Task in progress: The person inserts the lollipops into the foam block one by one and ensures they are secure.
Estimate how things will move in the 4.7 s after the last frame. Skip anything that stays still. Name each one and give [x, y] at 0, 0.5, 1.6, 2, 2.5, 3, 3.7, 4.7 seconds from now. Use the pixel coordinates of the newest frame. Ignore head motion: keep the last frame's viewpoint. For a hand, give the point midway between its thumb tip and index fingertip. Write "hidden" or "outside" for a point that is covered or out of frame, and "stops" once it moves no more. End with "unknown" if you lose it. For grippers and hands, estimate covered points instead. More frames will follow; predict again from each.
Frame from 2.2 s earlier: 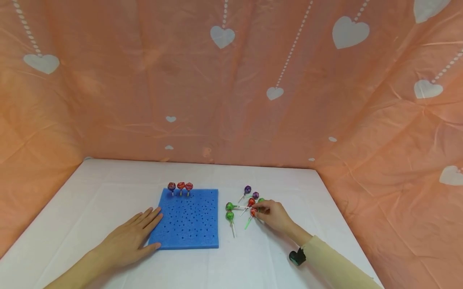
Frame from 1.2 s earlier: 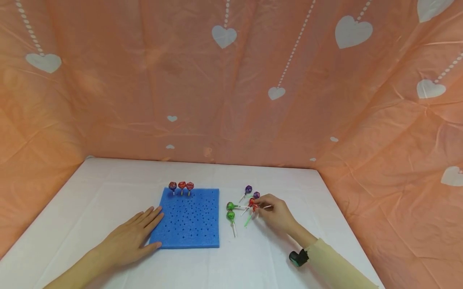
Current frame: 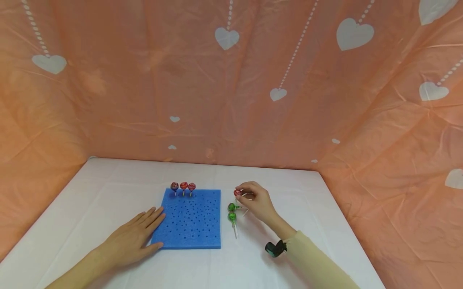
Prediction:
red lollipop with green stick: [237, 194] [226, 189] [209, 184] [206, 185] stops
right hand: [233, 193] [222, 188] [206, 183] [202, 184] [201, 186] [201, 186] [211, 185] [231, 212]

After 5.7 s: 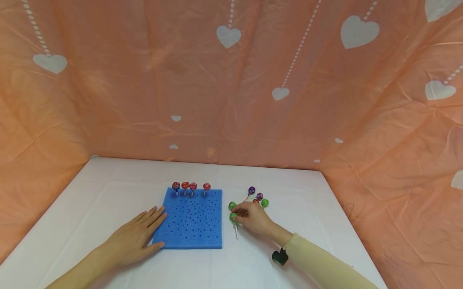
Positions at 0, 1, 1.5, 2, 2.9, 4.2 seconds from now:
green lollipop with red label: [234, 218] [236, 216] [232, 209] [221, 202] [198, 196] [183, 197]
right hand: [229, 217] [231, 215] [228, 205] [217, 199] [194, 195] [179, 196]

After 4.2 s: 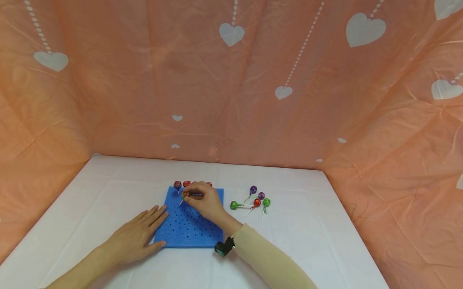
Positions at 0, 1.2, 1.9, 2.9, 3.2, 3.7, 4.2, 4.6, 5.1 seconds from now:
right hand: [181, 195] [176, 196] [183, 195] [227, 196] [231, 201] [230, 205] [229, 206] [231, 204] [229, 198]

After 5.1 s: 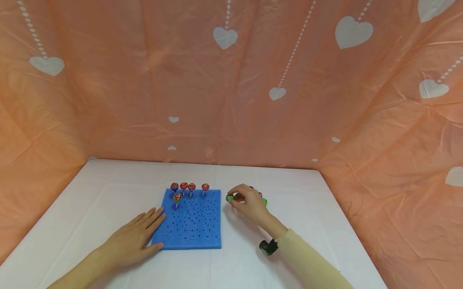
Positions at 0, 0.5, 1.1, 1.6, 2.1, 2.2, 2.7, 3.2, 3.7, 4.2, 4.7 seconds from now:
green lollipop: [229, 198] [219, 196] [199, 194] [191, 195] [188, 197] stops
right hand: [226, 199] [215, 196] [196, 194] [187, 195] [185, 196] [184, 197] [183, 196] [182, 199] [184, 199] [207, 194] [243, 190]

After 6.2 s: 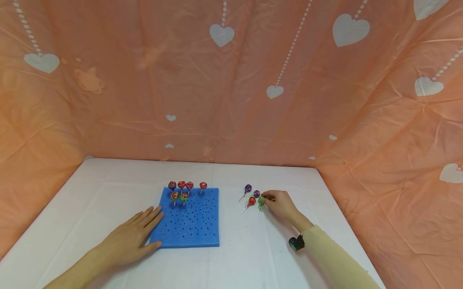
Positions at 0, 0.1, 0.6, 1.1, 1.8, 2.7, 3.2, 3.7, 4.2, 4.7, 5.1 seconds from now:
green lollipop: [261, 201] [261, 201] [262, 199] [248, 195] [218, 192] [197, 194] [194, 197] stops
right hand: [259, 198] [260, 198] [260, 198] [245, 193] [214, 190] [194, 194] [190, 197] [190, 198] [206, 192] [245, 186] [256, 188]

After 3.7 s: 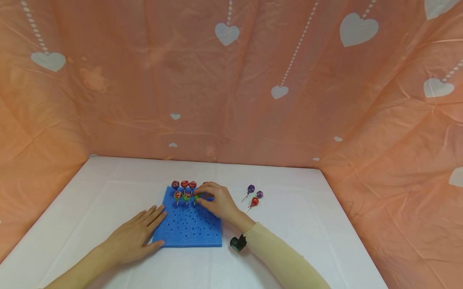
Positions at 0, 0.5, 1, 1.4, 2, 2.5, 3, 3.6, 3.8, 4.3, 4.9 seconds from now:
purple lollipop with green stick: [260, 194] [260, 194] [260, 194] [260, 194] [259, 195] [259, 195] [261, 193] [248, 190] [239, 192] [216, 197] [207, 199]
right hand: [193, 197] [209, 191] [248, 186] [259, 188] [258, 193] [257, 194] [259, 193] [246, 189] [237, 190] [213, 197] [204, 199]

